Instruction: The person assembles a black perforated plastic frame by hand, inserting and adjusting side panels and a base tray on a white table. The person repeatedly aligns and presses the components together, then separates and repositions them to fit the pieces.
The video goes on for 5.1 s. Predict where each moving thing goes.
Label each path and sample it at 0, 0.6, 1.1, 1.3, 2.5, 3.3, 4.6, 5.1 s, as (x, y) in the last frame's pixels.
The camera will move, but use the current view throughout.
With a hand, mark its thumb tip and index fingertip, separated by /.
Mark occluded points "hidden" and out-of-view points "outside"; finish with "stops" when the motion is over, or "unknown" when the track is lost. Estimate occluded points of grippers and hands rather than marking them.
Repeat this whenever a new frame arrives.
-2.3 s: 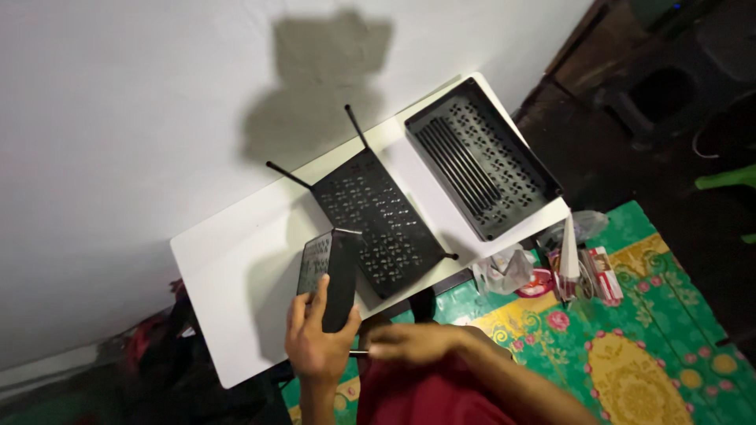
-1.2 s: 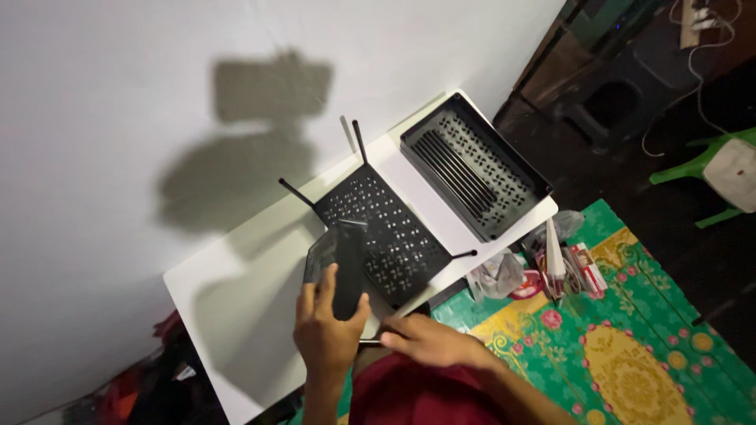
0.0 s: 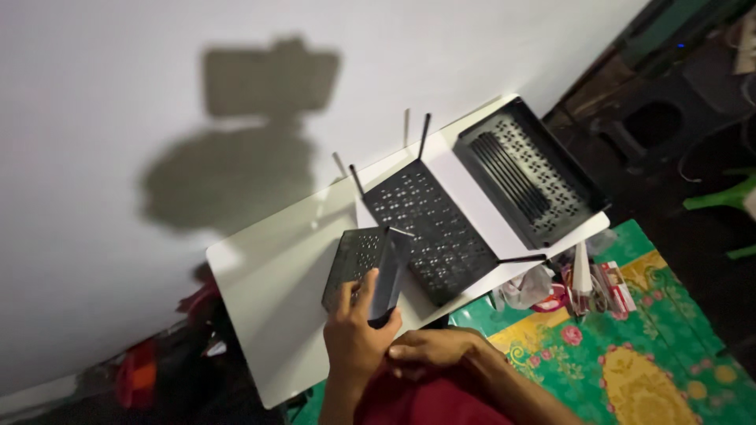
black perforated plastic tray: (369, 269) (350, 270) (338, 271) (338, 271) (331, 262) (333, 265) (357, 264) (371, 274)
black metal rod: (399, 365) (386, 362) (376, 360) (372, 359) (378, 347) (384, 344) (411, 332) (434, 341)
left hand: (395, 309)/(372, 267) (378, 308)/(351, 271) (359, 312)/(337, 275) (354, 310)/(330, 275) (345, 297)/(318, 271) (344, 292)/(314, 272) (374, 293)/(339, 277) (395, 303)/(361, 288)
right hand: (388, 351)/(391, 370) (376, 366)/(375, 357) (365, 364)/(370, 368) (366, 369)/(373, 355) (396, 357)/(404, 355) (415, 353)/(409, 348) (437, 339)/(430, 334) (447, 337)/(444, 344)

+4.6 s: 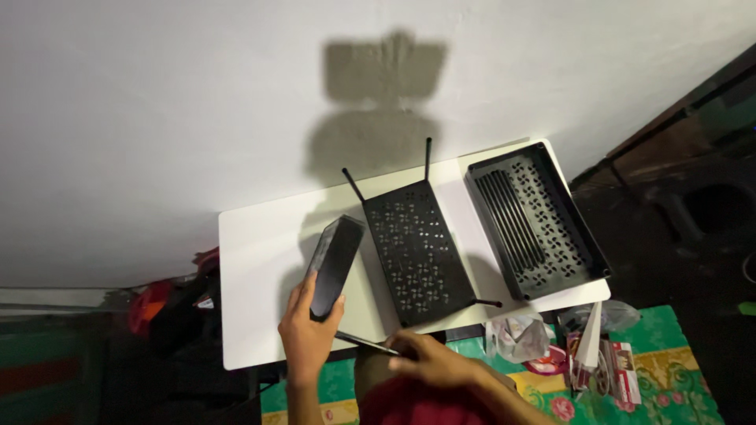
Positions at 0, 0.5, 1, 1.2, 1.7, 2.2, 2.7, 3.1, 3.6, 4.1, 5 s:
black perforated plastic tray: (333, 264) (345, 278) (343, 280) (344, 278) (345, 280) (345, 273) (333, 271) (331, 265) (323, 258) (318, 255) (314, 260)
black metal rod: (373, 346) (392, 361) (396, 357) (395, 352) (397, 359) (394, 351) (383, 348) (370, 344) (357, 343) (350, 343) (333, 342)
left hand: (340, 297)/(313, 271) (359, 312)/(331, 288) (360, 313)/(329, 291) (359, 312)/(329, 290) (366, 315)/(338, 291) (363, 315)/(335, 285) (356, 313)/(328, 280) (345, 308)/(319, 273) (336, 303)/(313, 265) (330, 304)/(312, 263) (318, 308)/(307, 267)
right hand: (395, 361)/(392, 354) (404, 361)/(401, 368) (399, 367)/(406, 362) (393, 345)/(402, 365) (396, 352)/(401, 370) (398, 350)/(401, 361) (385, 357)/(388, 351) (367, 347)/(376, 357) (351, 338)/(358, 361) (342, 340)/(348, 356) (330, 335)/(330, 345)

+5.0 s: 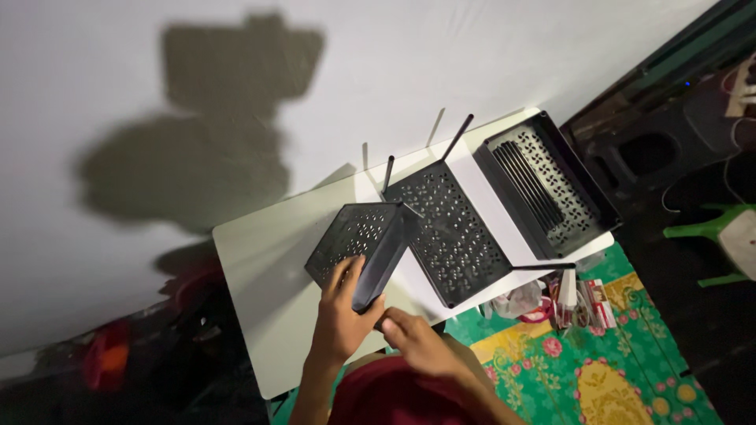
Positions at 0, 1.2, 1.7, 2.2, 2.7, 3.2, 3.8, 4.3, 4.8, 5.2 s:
black perforated plastic tray: (366, 248) (364, 253) (367, 247) (366, 238) (369, 240) (376, 245) (391, 247) (408, 248) (403, 246) (399, 246)
black metal rod: (387, 329) (398, 344) (401, 331) (410, 318) (410, 315) (414, 321) (441, 311) (458, 308) (446, 309) (445, 308)
left hand: (381, 296)/(361, 256) (376, 300)/(358, 262) (378, 288)/(352, 256) (379, 276)/(351, 248) (389, 278)/(357, 253) (408, 286)/(378, 257) (426, 281)/(397, 256) (452, 287)/(422, 260) (440, 281)/(414, 254) (444, 283)/(417, 255)
right hand: (386, 323)/(382, 334) (393, 327)/(385, 357) (397, 336)/(402, 336) (413, 329)/(420, 327) (393, 322)/(403, 315) (404, 328)/(406, 322) (433, 321)/(428, 313) (452, 320)/(446, 316) (434, 317)/(431, 316) (434, 315)/(429, 312)

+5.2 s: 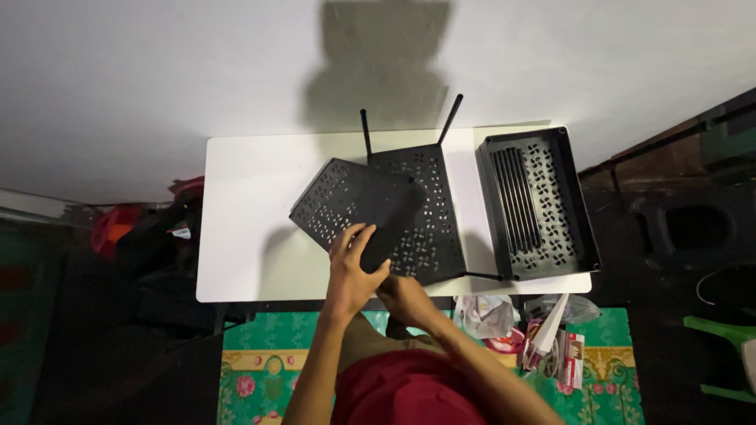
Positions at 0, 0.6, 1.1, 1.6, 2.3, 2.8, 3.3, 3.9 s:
black perforated plastic tray: (359, 211) (342, 186) (328, 174) (327, 173) (329, 174) (336, 179) (336, 177) (328, 178)
black metal rod: (391, 293) (392, 272) (375, 260) (346, 260) (327, 268) (318, 270) (325, 268) (332, 281)
left hand: (388, 263)/(373, 226) (356, 227)/(334, 197) (342, 215)/(323, 182) (331, 214)/(317, 179) (324, 221)/(320, 182) (320, 220)/(327, 182) stops
right hand: (376, 294)/(376, 291) (352, 268)/(355, 254) (336, 251)/(347, 245) (324, 247)/(328, 249) (310, 254)/(320, 257) (308, 247)/(309, 272) (308, 249)/(307, 268) (309, 257)/(309, 275)

